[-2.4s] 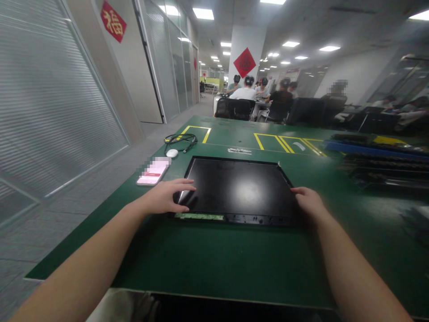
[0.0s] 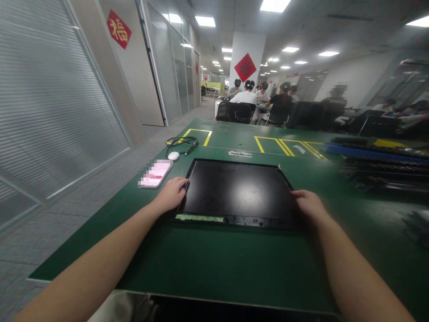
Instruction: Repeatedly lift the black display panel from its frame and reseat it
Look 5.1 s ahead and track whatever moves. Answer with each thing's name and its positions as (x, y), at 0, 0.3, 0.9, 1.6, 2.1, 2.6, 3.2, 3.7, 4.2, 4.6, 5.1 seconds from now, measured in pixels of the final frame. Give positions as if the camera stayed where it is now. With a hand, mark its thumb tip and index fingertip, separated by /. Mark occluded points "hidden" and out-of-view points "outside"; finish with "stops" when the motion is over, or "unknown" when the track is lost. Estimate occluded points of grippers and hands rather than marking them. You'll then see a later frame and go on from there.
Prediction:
black display panel: (237, 189) (238, 188) (237, 187) (234, 184) (232, 184) (232, 184) (232, 185) (235, 176) (243, 177) (290, 165) (325, 177)
left hand: (184, 189)/(192, 182) (184, 189)/(191, 182) (184, 189)/(191, 173) (183, 183)/(184, 173) (187, 179)/(183, 172) (185, 181)/(190, 176) (194, 183)/(190, 175) (188, 178)/(185, 166) (184, 173)/(190, 173) (191, 188)/(192, 179) (190, 194)/(194, 186)
right hand: (296, 202)/(289, 195) (295, 202)/(289, 194) (296, 202)/(290, 194) (293, 201)/(286, 194) (292, 200)/(284, 195) (292, 199)/(284, 195) (291, 198)/(285, 194) (293, 187)/(289, 184) (303, 184)/(290, 184) (328, 185)/(326, 181) (334, 189)/(344, 191)

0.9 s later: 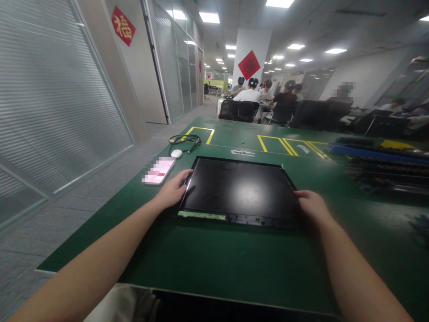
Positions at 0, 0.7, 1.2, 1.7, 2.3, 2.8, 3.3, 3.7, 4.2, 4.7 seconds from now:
black display panel: (239, 186) (236, 183) (234, 183) (234, 183) (234, 184) (237, 175) (245, 176) (293, 165) (329, 178) (329, 179)
left hand: (186, 187)/(193, 171) (186, 181)/(187, 171) (190, 177)/(186, 170) (187, 179)/(192, 174) (196, 181)/(192, 173) (191, 176)/(187, 164) (186, 171)/(193, 171) (193, 186)/(194, 177) (192, 192)/(196, 184) (194, 193)/(197, 187)
right hand: (298, 202)/(292, 194) (296, 202)/(288, 194) (294, 200)/(286, 195) (294, 200)/(286, 195) (293, 198)/(287, 194) (295, 187)/(292, 184) (307, 184)/(293, 184) (332, 186)/(330, 182) (338, 190)/(349, 192) (329, 196)/(340, 197)

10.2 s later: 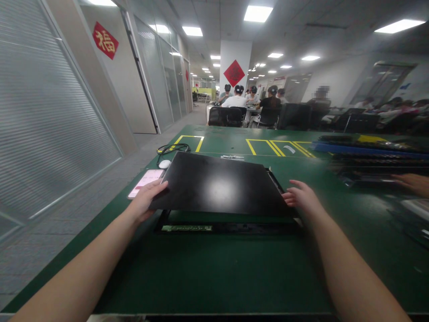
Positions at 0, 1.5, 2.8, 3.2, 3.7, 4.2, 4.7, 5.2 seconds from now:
black display panel: (220, 182) (226, 190) stops
left hand: (172, 184)/(173, 182) (183, 191)/(187, 188) (183, 192)/(185, 183) (183, 192)/(185, 183) (182, 194)/(181, 185) (183, 195)/(180, 186) (184, 196)/(184, 184) (184, 196)/(185, 183)
right hand: (286, 191)/(287, 181) (288, 193)/(285, 189) (283, 199)/(279, 194) (288, 203)/(280, 194) stops

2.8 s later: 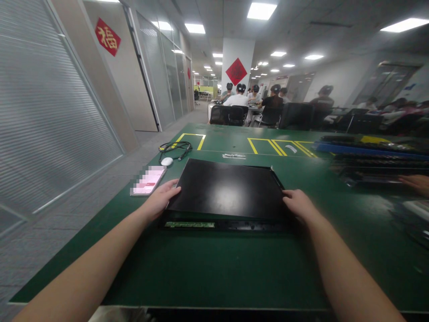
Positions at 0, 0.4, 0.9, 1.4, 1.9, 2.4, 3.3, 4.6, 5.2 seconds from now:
left hand: (185, 189)/(187, 180) (185, 189)/(187, 180) (184, 192)/(183, 182) (185, 192)/(182, 183) (186, 193)/(186, 181) (185, 193)/(187, 181) (185, 191)/(183, 181) (186, 198)/(183, 189) (185, 200)/(183, 187)

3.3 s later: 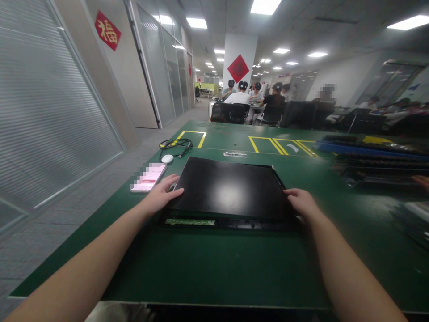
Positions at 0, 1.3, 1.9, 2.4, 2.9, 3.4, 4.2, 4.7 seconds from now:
left hand: (186, 189)/(184, 178) (186, 195)/(183, 186) (186, 198)/(184, 184) (182, 215)/(190, 201) (181, 215)/(190, 200) (180, 214)/(189, 201) (176, 192)/(181, 187) (174, 192)/(182, 186)

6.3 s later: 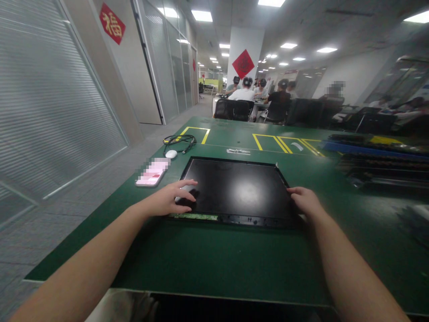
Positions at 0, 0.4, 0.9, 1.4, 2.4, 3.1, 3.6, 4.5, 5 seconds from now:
left hand: (189, 209)/(195, 204) (191, 201)/(193, 189) (180, 188)/(185, 182) (179, 188)/(185, 183) (179, 188)/(186, 183) (179, 188)/(186, 183) (180, 189)/(183, 183) (183, 182)/(188, 170) (184, 183)/(181, 170)

